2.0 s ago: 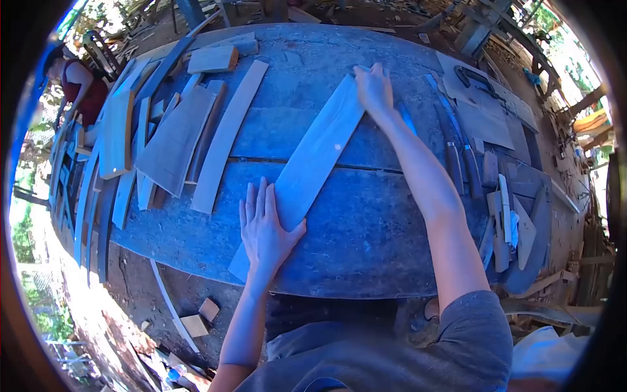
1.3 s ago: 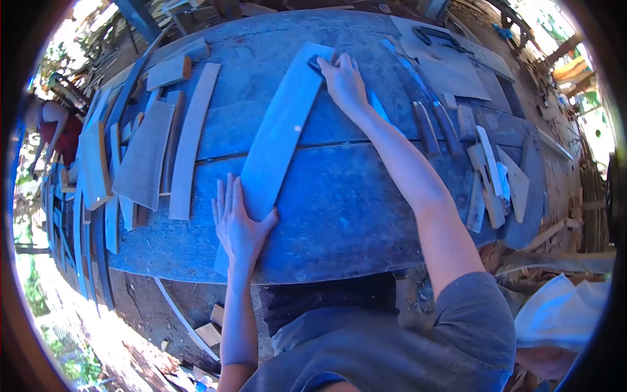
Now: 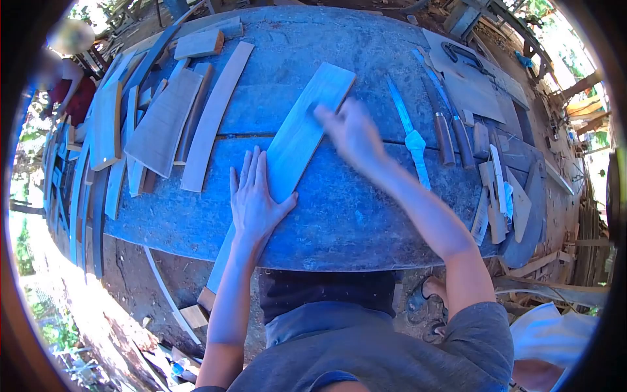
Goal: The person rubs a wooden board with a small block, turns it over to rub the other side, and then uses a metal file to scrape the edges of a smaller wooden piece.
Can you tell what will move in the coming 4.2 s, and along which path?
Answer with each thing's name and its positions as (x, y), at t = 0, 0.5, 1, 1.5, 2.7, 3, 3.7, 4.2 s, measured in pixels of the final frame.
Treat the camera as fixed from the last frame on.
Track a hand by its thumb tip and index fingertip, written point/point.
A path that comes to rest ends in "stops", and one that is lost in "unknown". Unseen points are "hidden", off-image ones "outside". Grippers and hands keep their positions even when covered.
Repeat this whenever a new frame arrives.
small dark sanding block: (316, 112) (342, 71) (330, 64) (302, 111) (289, 121) (303, 88) (274, 191) (273, 194)
left hand: (293, 196)/(260, 152) (291, 195)/(260, 153) (292, 193)/(258, 153) (286, 215)/(239, 188) stops
right hand: (322, 112)/(331, 120) (343, 71)/(353, 82) (337, 69)/(336, 62) (314, 107)/(312, 97) (292, 126)/(289, 115) (312, 95)/(310, 83) (285, 199)/(279, 183) (290, 197)/(291, 182)

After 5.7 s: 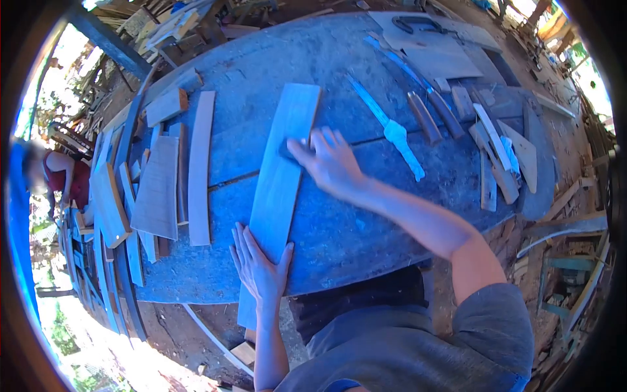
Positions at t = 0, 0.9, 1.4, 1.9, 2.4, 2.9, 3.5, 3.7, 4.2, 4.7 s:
long light wooden board: (274, 196) hidden hidden hidden hidden (277, 180) (281, 165) (281, 163) (281, 158) (282, 156)
small dark sanding block: (289, 150) (276, 178) (264, 197) (268, 155) (268, 169) (305, 89) (284, 173) (298, 101) (291, 94) (281, 96)
right hand: (310, 156)/(298, 144) (296, 181)/(283, 171) (278, 209)/(265, 195) (280, 169)/(271, 159) (285, 169)/(278, 157) (313, 95)/(307, 83) (300, 182)/(289, 173) (308, 107)/(306, 102) (300, 99)/(292, 88) (292, 95)/(288, 86)

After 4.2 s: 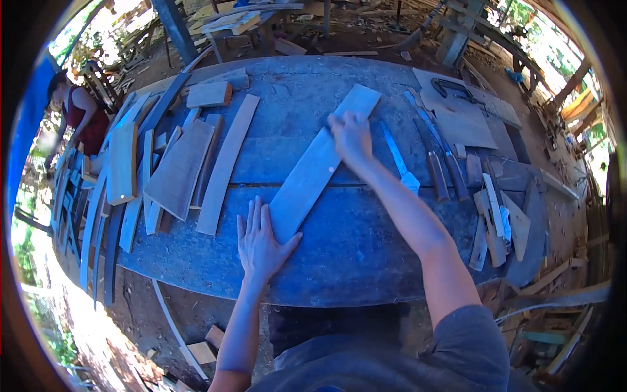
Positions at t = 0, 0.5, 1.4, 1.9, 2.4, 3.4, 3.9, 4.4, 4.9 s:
small dark sanding block: (331, 124) (322, 124) (330, 144) (341, 129) (259, 230) (274, 234) (326, 145) (320, 160) (325, 152)
right hand: (337, 132)/(333, 119) (332, 125)/(330, 117) (339, 157)/(335, 146) (351, 133)/(346, 122) (276, 237)/(266, 223) (291, 241)/(282, 229) (332, 151)/(330, 144) (329, 171)/(326, 162) (330, 169)/(328, 156)

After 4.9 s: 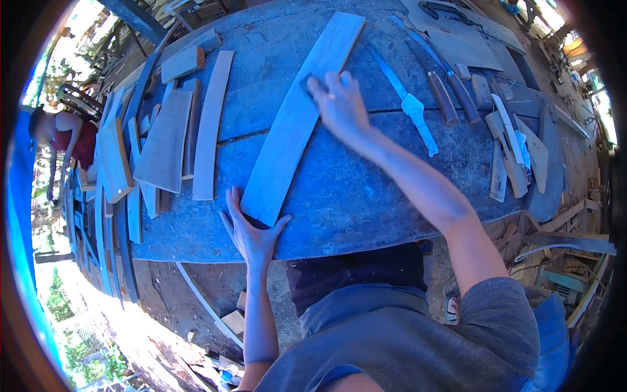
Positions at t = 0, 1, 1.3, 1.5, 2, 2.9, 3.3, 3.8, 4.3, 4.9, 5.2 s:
long light wooden board: (293, 120) (293, 117) (294, 117) (297, 114) (299, 112) (310, 100) (298, 117) (295, 158) (292, 160) (295, 160) (295, 155)
small dark sanding block: (310, 85) (284, 124) (276, 137) (273, 159) (283, 130) (297, 113) (323, 48) (318, 86) (321, 80) (336, 50) (409, 71)
left hand: (290, 217)/(232, 187) (282, 212)/(210, 198) (286, 211)/(215, 193) (290, 212)/(232, 186) (289, 212)/(241, 190) (295, 186)/(280, 157) (303, 167)/(270, 137) (307, 202)/(270, 169) stops
right hand: (319, 102)/(314, 89) (269, 160)/(266, 149) (293, 147)/(281, 133) (290, 177)/(276, 161) (295, 141)/(288, 131) (313, 125)/(299, 110) (331, 52)/(326, 44) (333, 95)/(320, 85) (332, 91)/(326, 79) (346, 48)/(340, 42) (417, 71)/(413, 52)

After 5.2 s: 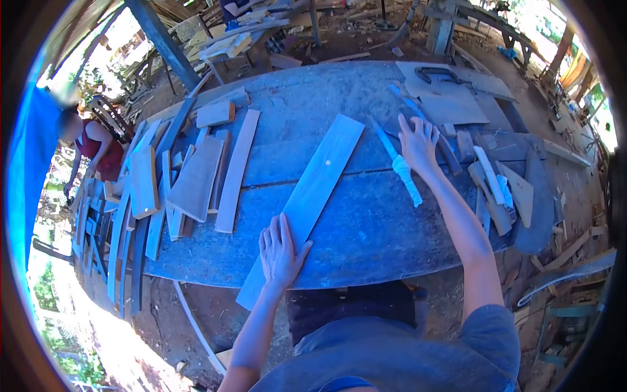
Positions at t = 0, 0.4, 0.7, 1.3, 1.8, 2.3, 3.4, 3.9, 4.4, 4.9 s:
long light wooden board: (304, 204) (308, 201) (340, 196) (352, 185) (328, 188) (290, 205) (285, 203) (290, 212) (297, 201) (294, 191)
left hand: (309, 243)/(280, 214) (317, 246)/(276, 212) (355, 183)/(323, 174) (326, 177)/(356, 183) (333, 212)/(336, 191) (270, 211)/(254, 202) (283, 279)/(254, 254) (294, 297)/(268, 271) (297, 281)/(280, 251) (299, 270)/(263, 241)
right hand: (406, 135)/(403, 118) (374, 203)/(374, 175) (329, 269)/(335, 246) (374, 237)/(352, 227) (347, 265)/(336, 254) (362, 243)/(362, 225) (358, 243)/(357, 226) stops

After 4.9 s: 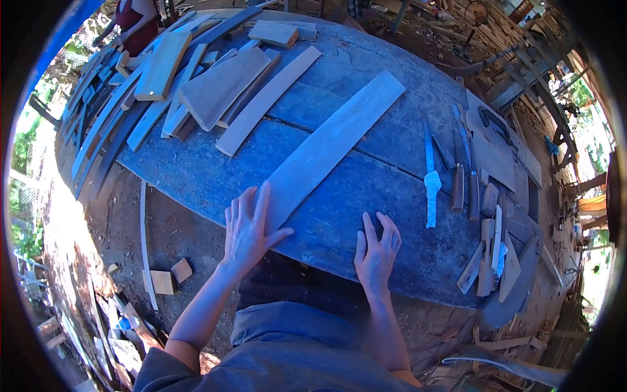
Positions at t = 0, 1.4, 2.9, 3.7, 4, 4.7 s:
long light wooden board: (327, 147) (306, 181) (303, 166) (295, 177) (302, 174) (305, 170)
small dark sanding block: (443, 152) (443, 152) (443, 150) (310, 182) (331, 153) (344, 138)
left hand: (288, 232)/(267, 183) (262, 241)/(260, 210) (229, 222)/(234, 234) (224, 228)/(245, 240) (218, 227)/(239, 233) (227, 228)/(240, 250)
right hand: (362, 232)/(367, 215) (294, 214)/(295, 187) (439, 147)/(448, 141) (314, 191)/(312, 173) (329, 165)/(335, 149) (348, 151)/(348, 132)

